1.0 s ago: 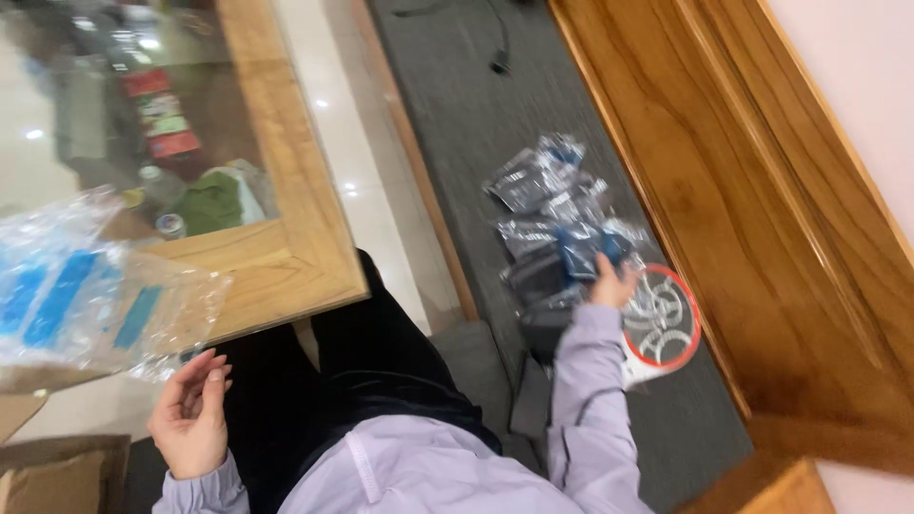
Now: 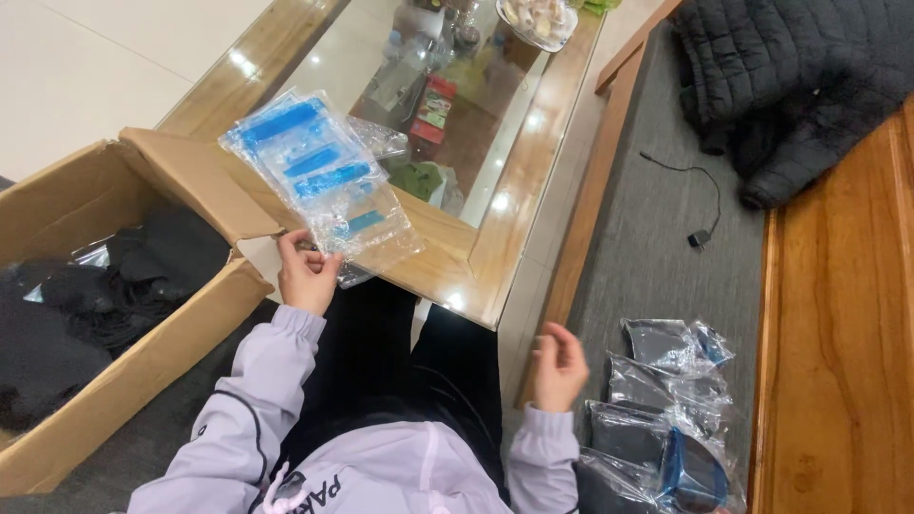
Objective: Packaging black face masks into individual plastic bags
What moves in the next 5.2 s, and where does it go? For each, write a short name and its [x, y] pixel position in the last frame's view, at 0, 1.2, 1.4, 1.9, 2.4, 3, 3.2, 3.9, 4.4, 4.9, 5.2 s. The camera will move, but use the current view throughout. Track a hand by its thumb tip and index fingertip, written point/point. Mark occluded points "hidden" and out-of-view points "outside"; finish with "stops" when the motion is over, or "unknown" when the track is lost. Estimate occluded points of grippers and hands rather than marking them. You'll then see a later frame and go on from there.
clear plastic bag with blue print: [363, 226] [438, 223] [478, 236] [438, 248] [406, 191] [353, 185] stops
stack of black face masks: [171, 253] [171, 253] [171, 253] [171, 253] [171, 253] [171, 253] [171, 253] [192, 249] [187, 253] [268, 208] [431, 263]
left hand: [341, 257]/[305, 234] [338, 220]/[315, 191] [335, 222]/[311, 186] [445, 289]/[444, 263] [338, 281]/[339, 263] outside [71, 314]/[60, 284] [196, 226]/[172, 204] [194, 230]/[168, 212] [265, 228]/[256, 193] [450, 280]/[461, 245]
right hand: [546, 337]/[550, 326] [465, 261]/[462, 260] [497, 270]/[499, 255] [465, 281]/[457, 275] [406, 216]/[406, 208] [398, 239]/[412, 223] [416, 242]/[419, 228] [419, 245]/[416, 238] [419, 248]/[415, 240] [404, 266]/[427, 228] [445, 286]/[459, 250]

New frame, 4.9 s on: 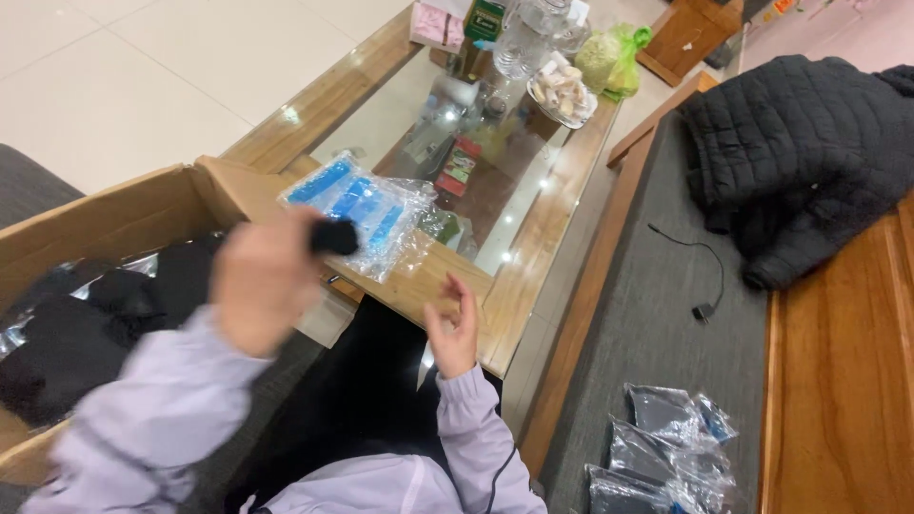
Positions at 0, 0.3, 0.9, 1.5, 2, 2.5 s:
stack of black face masks: [326, 237] [453, 304] [477, 306] [424, 309] [412, 308] [413, 310]
left hand: [312, 255]/[312, 223] [469, 323]/[483, 290] [467, 320]/[474, 275] [443, 329]/[420, 311] [436, 330]/[411, 311] [425, 336]/[417, 312]
right hand: [426, 305]/[452, 272] [462, 329]/[480, 295] [473, 321]/[487, 307] [443, 327]/[475, 303] [434, 335]/[434, 323] [450, 327]/[455, 324]

